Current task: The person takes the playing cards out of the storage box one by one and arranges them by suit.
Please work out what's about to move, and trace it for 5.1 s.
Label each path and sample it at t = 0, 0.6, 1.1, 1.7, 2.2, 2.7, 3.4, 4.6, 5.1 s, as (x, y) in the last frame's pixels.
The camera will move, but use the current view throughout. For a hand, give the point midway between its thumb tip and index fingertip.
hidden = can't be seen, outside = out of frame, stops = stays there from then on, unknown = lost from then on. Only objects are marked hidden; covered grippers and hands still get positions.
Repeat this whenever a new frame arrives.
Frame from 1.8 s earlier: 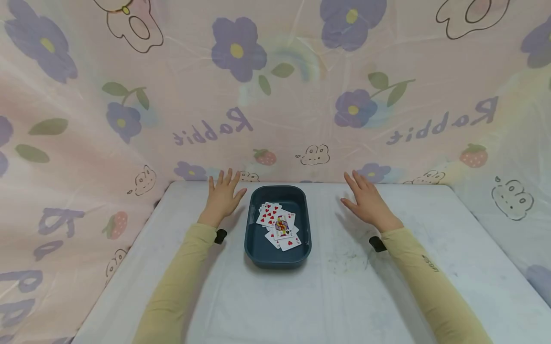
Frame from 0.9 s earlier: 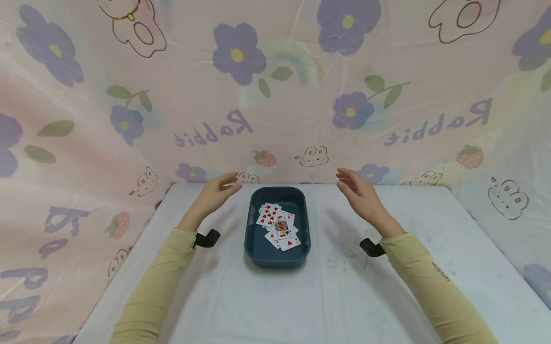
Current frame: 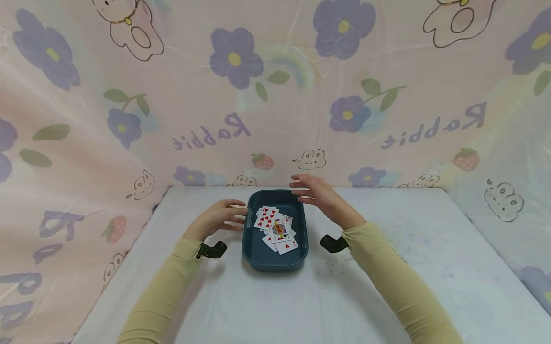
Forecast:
nine of hearts playing card: (266, 218) (266, 218) (266, 218) (264, 219) (268, 216) (263, 221) (266, 209) (288, 197) (316, 195)
black-suit face playing card: (279, 228) (279, 228) (279, 228) (271, 231) (268, 222) (268, 228) (262, 229) stops
right hand: (298, 178) (282, 193) (279, 203) (280, 208) (280, 206) (271, 214) (274, 216) (298, 200) (327, 198)

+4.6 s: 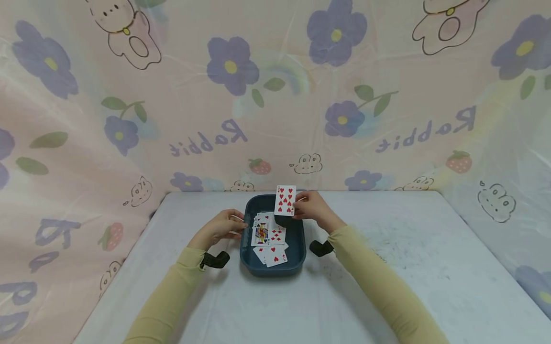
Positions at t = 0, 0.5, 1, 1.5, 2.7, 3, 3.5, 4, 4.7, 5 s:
nine of hearts playing card: (285, 201) (313, 198) (314, 209) stops
right hand: (295, 203) (324, 202) (326, 210) (325, 209) (327, 206) (328, 203) (297, 190) (274, 207) (271, 215) (271, 216)

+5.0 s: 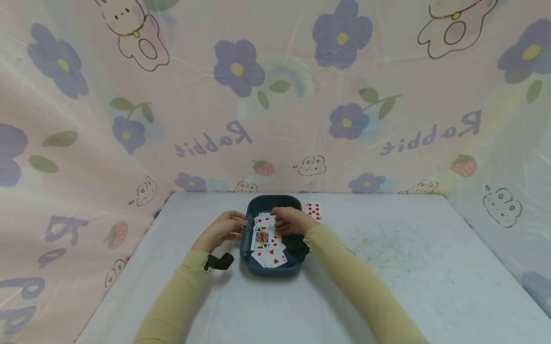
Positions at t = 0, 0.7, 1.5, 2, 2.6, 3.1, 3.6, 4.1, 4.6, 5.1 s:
eight of clubs playing card: hidden (261, 232) (263, 230) (279, 219) (314, 208) (333, 209) (336, 213) stops
right hand: (274, 217) (268, 231) (272, 222) (289, 206) (325, 197) (345, 200) (348, 204) stops

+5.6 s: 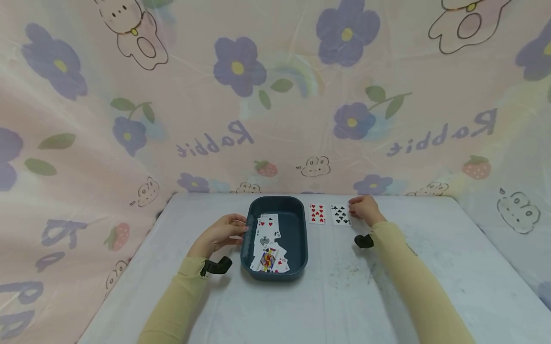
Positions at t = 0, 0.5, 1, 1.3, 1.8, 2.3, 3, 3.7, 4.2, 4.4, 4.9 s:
black-suit face playing card: (268, 260) (268, 260) (268, 260) (268, 260) (268, 260) (268, 260) (268, 260) (268, 253) (271, 237) (273, 228) (289, 212)
right hand: (353, 206) (341, 187) (306, 182) (290, 186) (276, 206) (269, 225) (266, 236) (270, 239) (276, 223) (279, 216) (300, 204)

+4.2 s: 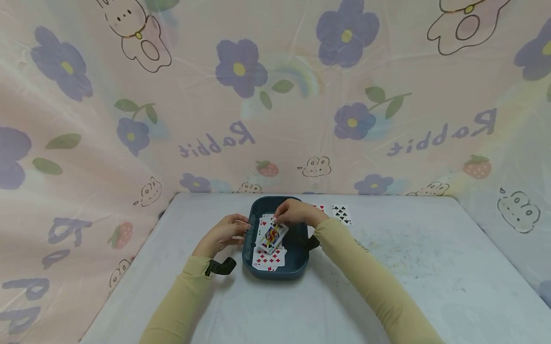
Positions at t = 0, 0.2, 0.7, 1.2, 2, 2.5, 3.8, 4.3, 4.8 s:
black-suit face playing card: (272, 236) (274, 227) (290, 212) (316, 200) (361, 207) (366, 213) (364, 217) stops
right hand: (277, 223) (280, 216) (301, 204) (332, 207) (377, 215) (381, 220) (386, 221) (363, 203) (301, 195)

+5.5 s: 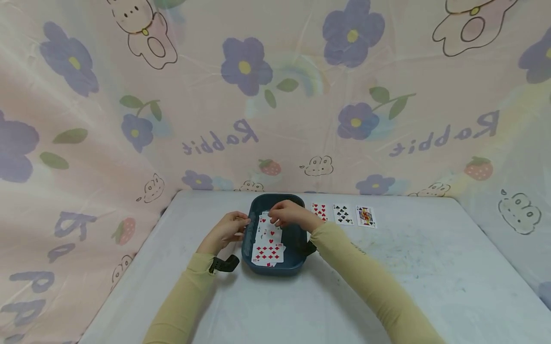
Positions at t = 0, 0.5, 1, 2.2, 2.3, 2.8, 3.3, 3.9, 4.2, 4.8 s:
three of hearts playing card: (271, 240) (271, 240) (269, 244) (273, 235) (274, 233) (279, 219) (301, 203) (326, 216) (330, 228) (326, 236)
right hand: (271, 215) (275, 218) (270, 227) (279, 227) (280, 224) (291, 210) (316, 202) (339, 226) (342, 238) (339, 243)

